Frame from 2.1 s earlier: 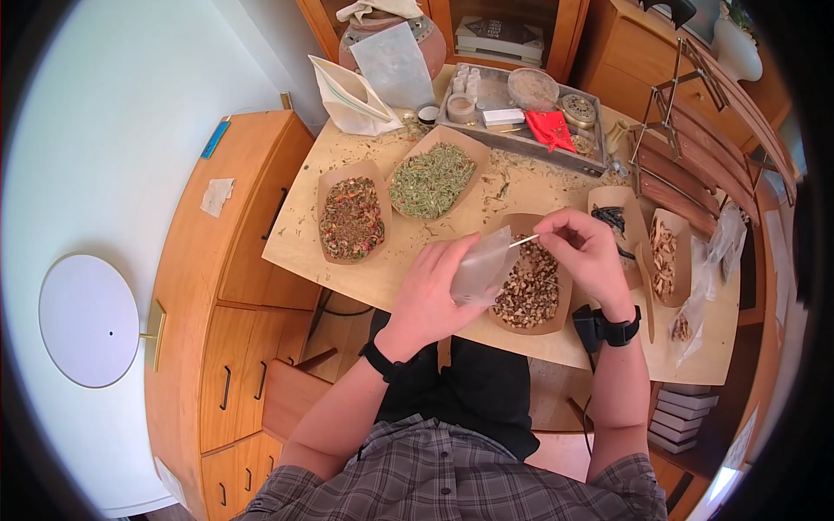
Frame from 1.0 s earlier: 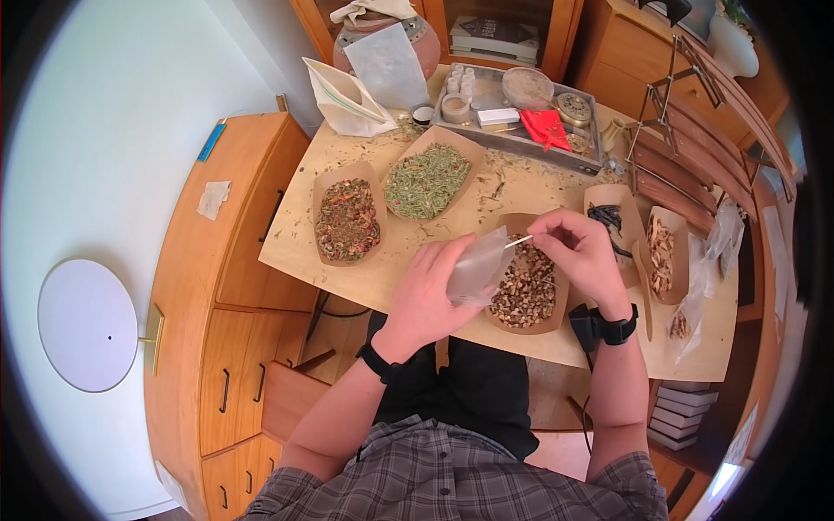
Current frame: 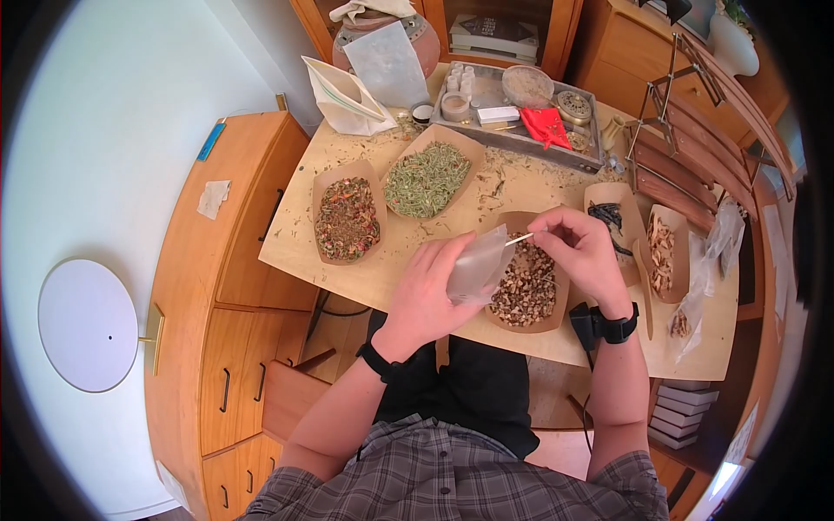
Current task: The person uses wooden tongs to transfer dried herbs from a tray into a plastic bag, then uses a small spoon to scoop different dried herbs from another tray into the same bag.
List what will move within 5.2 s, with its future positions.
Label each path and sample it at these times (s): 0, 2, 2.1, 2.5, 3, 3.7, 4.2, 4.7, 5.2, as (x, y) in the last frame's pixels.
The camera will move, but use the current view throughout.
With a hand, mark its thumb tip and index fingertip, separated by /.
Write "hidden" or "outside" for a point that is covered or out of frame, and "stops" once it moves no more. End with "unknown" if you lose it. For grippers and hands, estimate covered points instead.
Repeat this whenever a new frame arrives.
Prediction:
small white long-handled spoon: (513, 241) hidden (514, 242) (513, 242) (513, 242) (519, 233) (525, 230) (533, 233) (538, 241)

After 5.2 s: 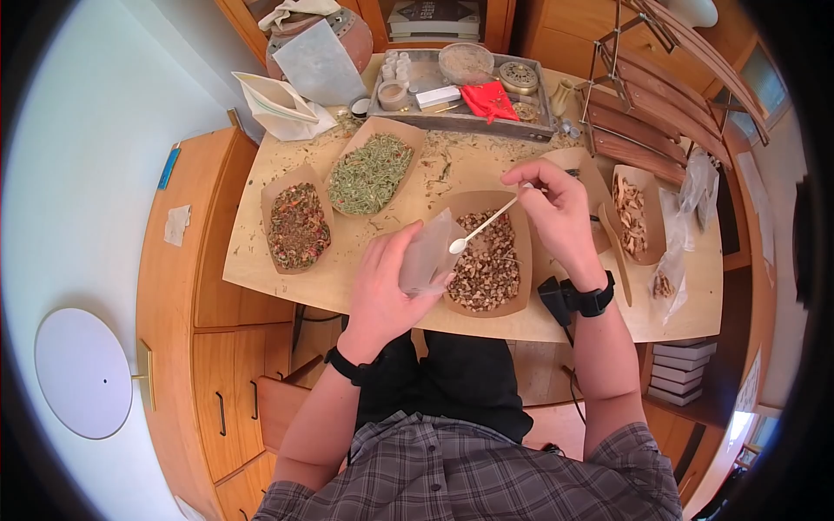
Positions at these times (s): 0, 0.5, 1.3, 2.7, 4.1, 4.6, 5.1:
small white long-handled spoon: (490, 220) (475, 216) (469, 224) (463, 227) (463, 227) (461, 230) (460, 234)
right hand: (523, 192)/(508, 181) (506, 192)/(502, 179) (496, 200)/(492, 190) (486, 209)/(483, 199) (487, 210)/(483, 199) (484, 214)/(480, 203) (479, 223)/(475, 211)

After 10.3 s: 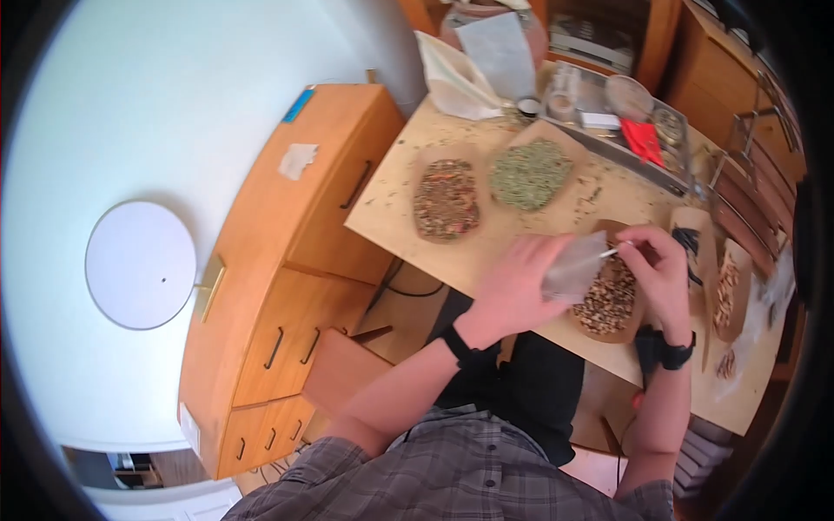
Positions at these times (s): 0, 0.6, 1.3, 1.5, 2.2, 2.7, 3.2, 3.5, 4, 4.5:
small translucent plastic bag: (575, 270) (569, 265) stops
small white long-handled spoon: (605, 255) (599, 255) (601, 258) (605, 255) (638, 234) (626, 260) (643, 269) (628, 271) (624, 275) (632, 241)
right hand: (622, 247)/(621, 238) (625, 247)/(623, 236) (625, 250)/(622, 239) (625, 250)/(622, 240) (673, 229)/(669, 222) (651, 245)/(646, 237) (659, 243)/(656, 234) (643, 248)/(638, 241) (643, 239)/(635, 233) (671, 220)/(662, 206)

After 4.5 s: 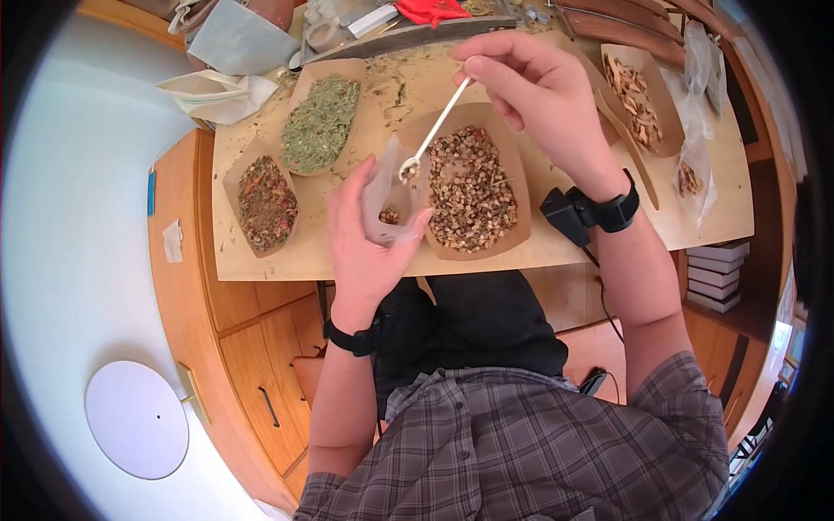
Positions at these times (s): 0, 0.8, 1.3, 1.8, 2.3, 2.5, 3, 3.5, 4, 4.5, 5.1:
small white long-handled spoon: (439, 122) (471, 165) (473, 164) (446, 116) (470, 113) (476, 129) (469, 166) (472, 163) (463, 117) (449, 110) (491, 142)
right hand: (475, 64)/(455, 56) (467, 116)/(453, 111) (465, 111)/(453, 108) (484, 59)/(459, 50) (497, 52)/(476, 41) (487, 74)/(471, 64) (469, 118)/(453, 114) (467, 109)/(453, 109) (484, 61)/(461, 54) (485, 56)/(463, 49) (480, 63)/(459, 60)

